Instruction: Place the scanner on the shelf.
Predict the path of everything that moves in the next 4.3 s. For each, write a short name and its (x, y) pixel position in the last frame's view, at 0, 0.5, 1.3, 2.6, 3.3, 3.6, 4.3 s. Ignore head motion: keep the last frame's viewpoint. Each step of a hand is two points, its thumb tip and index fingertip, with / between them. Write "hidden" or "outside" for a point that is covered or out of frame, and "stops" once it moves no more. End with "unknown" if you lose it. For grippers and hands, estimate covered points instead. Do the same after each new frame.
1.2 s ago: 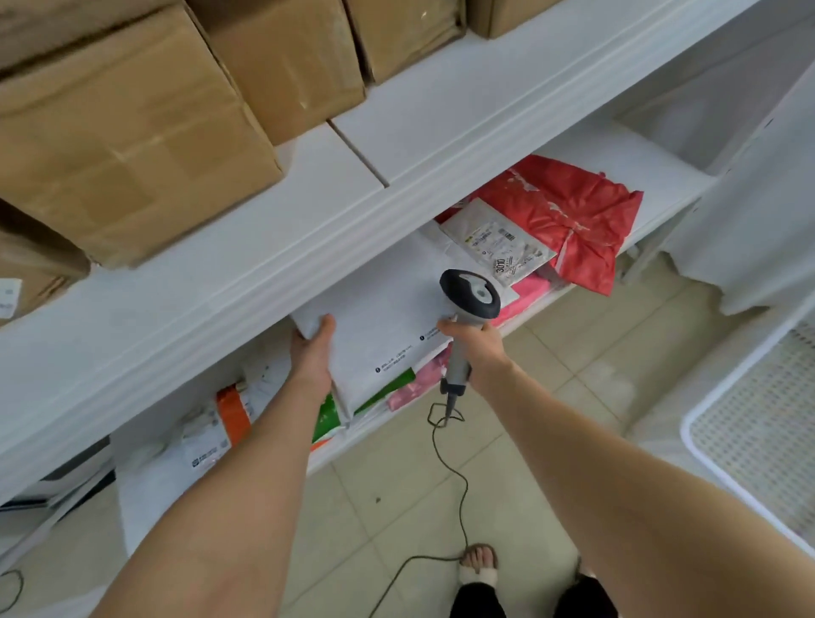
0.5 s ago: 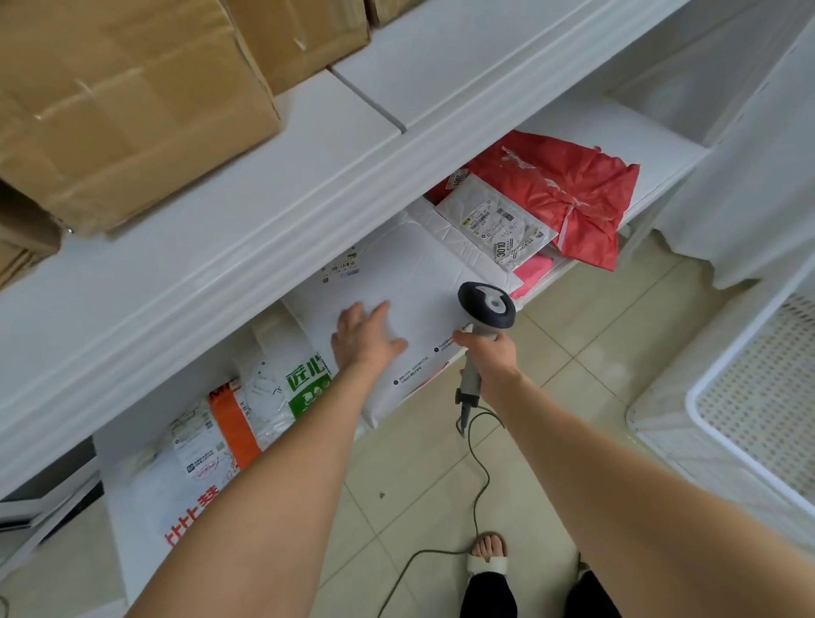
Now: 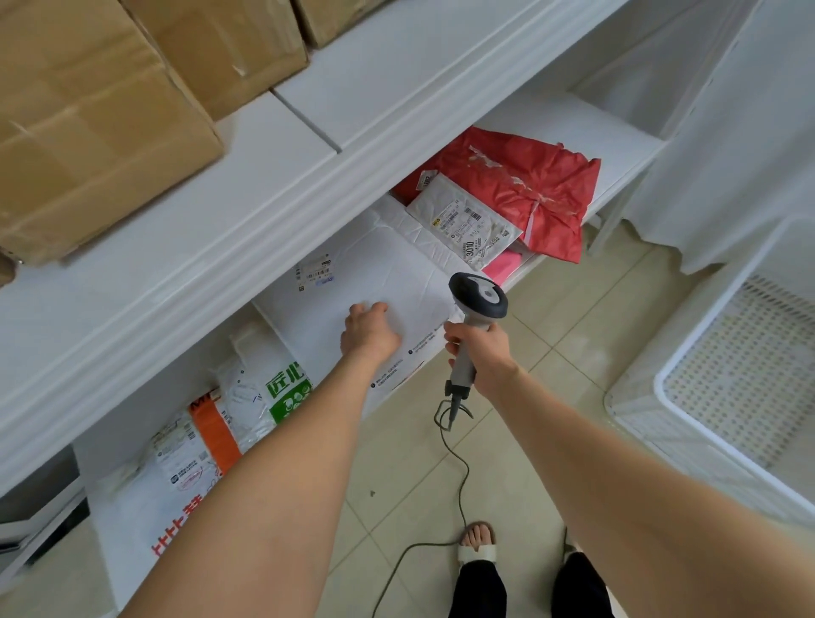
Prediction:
large white padded envelope: (354, 301) (335, 292) stops
gray corded barcode scanner: (474, 321) (648, 286) outside (661, 120) (580, 133) (576, 139) (584, 132)
red plastic mailer bag: (520, 187) (520, 187) (520, 187) (529, 160) (491, 180) stops
left hand: (391, 333)/(381, 301) (558, 272)/(556, 247) (778, 197)/(769, 169) (633, 160)/(639, 168) (559, 160)/(559, 163) (567, 159)/(571, 160) (563, 159)/(562, 149)
right hand: (444, 332)/(455, 328) (611, 287)/(626, 292) outside (653, 146)/(658, 146) (584, 155)/(582, 152) (590, 158)/(590, 149) (600, 161)/(595, 148)

